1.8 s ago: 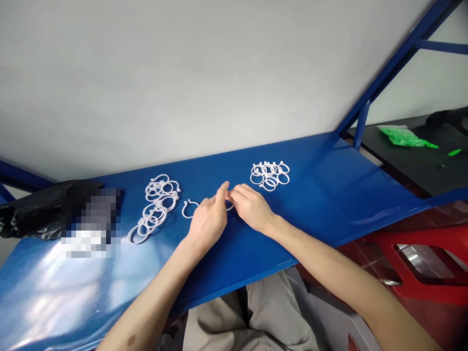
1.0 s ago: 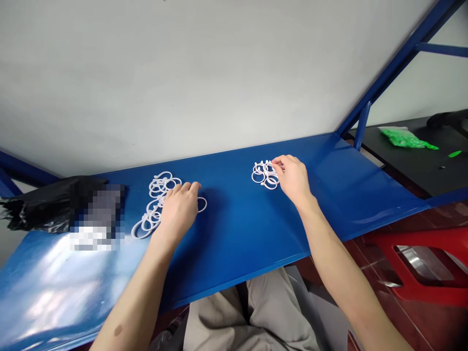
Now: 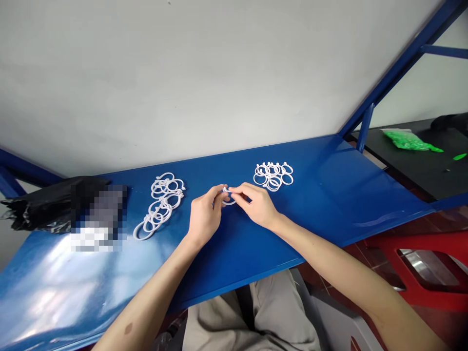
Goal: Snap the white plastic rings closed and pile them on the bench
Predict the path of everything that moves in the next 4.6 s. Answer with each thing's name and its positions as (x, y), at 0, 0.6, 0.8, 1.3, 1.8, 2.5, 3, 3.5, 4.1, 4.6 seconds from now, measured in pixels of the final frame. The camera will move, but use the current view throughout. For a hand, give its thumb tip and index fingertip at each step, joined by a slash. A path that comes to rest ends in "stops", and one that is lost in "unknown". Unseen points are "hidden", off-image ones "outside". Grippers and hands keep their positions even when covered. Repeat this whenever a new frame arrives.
white plastic ring: (228, 197) (280, 170) hidden hidden hidden hidden hidden hidden hidden hidden
white plastic ring: hidden hidden hidden hidden hidden (190, 185) (221, 191) (230, 192) (227, 197) (235, 190)
left hand: (224, 192)/(228, 188) (197, 188)/(189, 180) (182, 194)/(180, 190) (184, 191)/(184, 192) (179, 194)/(186, 188) (188, 182)/(187, 179) (222, 189)/(213, 187) (199, 192)/(196, 192) (224, 191)/(226, 189) (213, 188)/(217, 181)
right hand: (233, 193)/(228, 195) (278, 166)/(273, 164) (288, 168)/(285, 163) (281, 164)/(280, 158) (248, 182)/(244, 177) (236, 193)/(231, 189) (224, 206)/(227, 205) (234, 190)/(231, 193) (232, 193)/(228, 194) (238, 185)/(232, 184)

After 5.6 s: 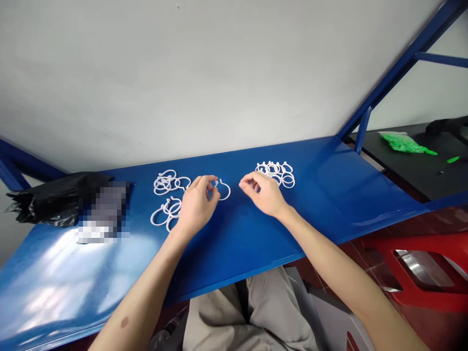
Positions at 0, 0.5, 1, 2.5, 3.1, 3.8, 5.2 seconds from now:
white plastic ring: (222, 190) (230, 193) (266, 170) hidden hidden hidden hidden
white plastic ring: (199, 190) (199, 190) (203, 190) (231, 194) (271, 170) hidden hidden
white plastic ring: (183, 183) (183, 183) (183, 183) (183, 183) (183, 182) (219, 189) (265, 175)
left hand: (214, 189)/(217, 181) (225, 189)/(228, 187) (208, 185)/(208, 177) (228, 191)/(230, 194) (191, 188)/(187, 186) (218, 184)/(219, 188) (182, 206)/(193, 195)
right hand: (240, 184)/(241, 185) (234, 189)/(231, 190) (265, 168)/(260, 167) (234, 195)/(225, 195) (268, 165)/(265, 161) (249, 176)/(247, 171) (260, 173)/(255, 171)

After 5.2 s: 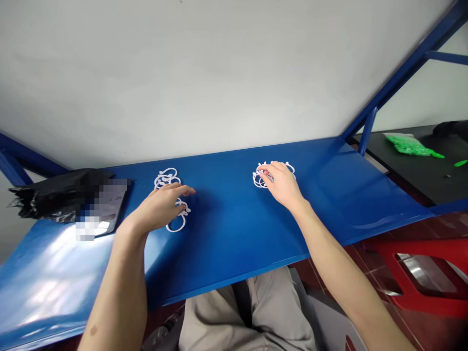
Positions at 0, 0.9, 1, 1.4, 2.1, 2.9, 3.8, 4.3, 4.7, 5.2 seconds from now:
white plastic ring: hidden (216, 191) (222, 193) (231, 197) (232, 193) (248, 186) stops
white plastic ring: hidden (218, 204) (226, 204) (230, 205) (202, 196) hidden (221, 198) (233, 194) (232, 196) (252, 172)
left hand: (183, 204)/(194, 193) (211, 187)/(208, 189) (218, 189)/(214, 190) (226, 202)/(232, 194) (215, 185)/(216, 184) (205, 191)/(212, 183) (223, 194)/(221, 197) (231, 191)/(231, 191) (229, 193)/(233, 195) (175, 184)/(176, 180)
right hand: (261, 173)/(257, 171) (227, 198)/(227, 193) (226, 198)/(228, 196) (232, 192)/(234, 193) (238, 188)/(235, 185) (248, 180)/(244, 180) (230, 201)/(223, 189) (236, 190)/(230, 191) (234, 195)/(227, 196) (251, 171)/(249, 167)

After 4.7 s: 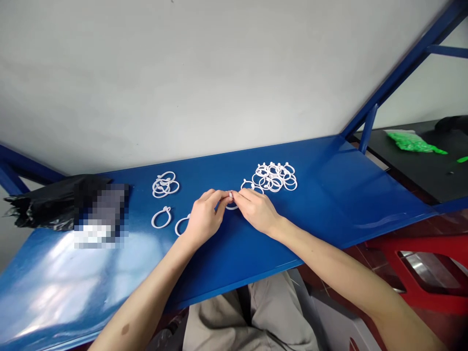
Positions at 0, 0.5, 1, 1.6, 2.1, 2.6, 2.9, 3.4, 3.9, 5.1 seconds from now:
white plastic ring: (231, 201) (251, 175) (241, 179) stops
white plastic ring: hidden hidden (169, 180) (221, 187) (231, 187) (231, 199) (235, 196) (259, 172) hidden hidden
white plastic ring: hidden hidden hidden (184, 196) (184, 196) (184, 196) (184, 196) (192, 199) (213, 191) (232, 193)
left hand: (228, 196)/(232, 198) (174, 188)/(175, 183) (169, 178)/(169, 176) (214, 185)/(214, 186) (228, 198)/(230, 195) (226, 198)/(230, 199) (223, 196)/(226, 191) (192, 192)/(194, 194) (209, 189)/(205, 195) (226, 194)/(228, 185)
right hand: (234, 198)/(227, 199) (250, 173)/(248, 168) (255, 172)/(252, 168) (230, 194)/(228, 189) (233, 188)/(232, 182) (232, 197)/(227, 196) (236, 190)/(230, 188) (255, 169)/(253, 163) (230, 196)/(228, 190) (236, 189)/(231, 189)

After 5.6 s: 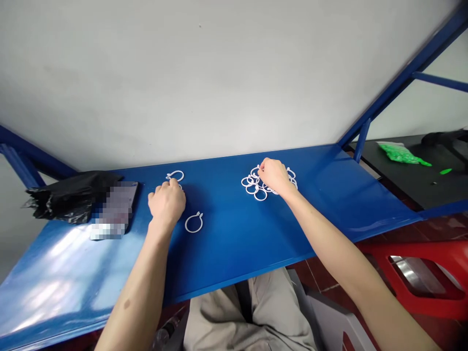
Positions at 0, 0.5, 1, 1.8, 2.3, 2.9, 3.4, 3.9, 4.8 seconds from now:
white plastic ring: (196, 188) (217, 186) (229, 187) (233, 190) (263, 173) hidden hidden hidden hidden
white plastic ring: (175, 175) (175, 175) (175, 175) (175, 175) (176, 176) (228, 183) (229, 192) (230, 198) (268, 180)
left hand: (181, 190)/(178, 187) (219, 191)/(214, 190) (228, 192)/(224, 189) (228, 192)/(231, 183) (185, 183)/(181, 178) (219, 189)/(223, 190) (225, 190)/(225, 183) (225, 193)/(230, 189) (177, 203)/(178, 194)
right hand: (263, 170)/(260, 171) (234, 184)/(232, 183) (235, 190)/(231, 183) (236, 189)/(228, 184) (262, 170)/(260, 171) (240, 183)/(238, 182) (234, 194)/(232, 190) (233, 198)/(226, 197) (266, 179)/(260, 180)

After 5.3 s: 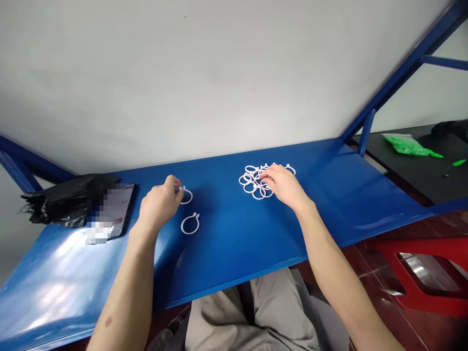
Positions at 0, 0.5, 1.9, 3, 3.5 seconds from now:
white plastic ring: (184, 196) (228, 195) (287, 191) hidden hidden
white plastic ring: (190, 225) hidden (201, 222) (229, 201) (232, 203)
left hand: (182, 190)/(181, 186) (225, 191)/(221, 186) (196, 213)/(194, 214) (224, 196)/(223, 188) (229, 200)/(231, 196)
right hand: (264, 177)/(258, 179) (233, 194)/(230, 192) (274, 186)/(271, 185) (229, 196)/(226, 193) (236, 201)/(229, 202)

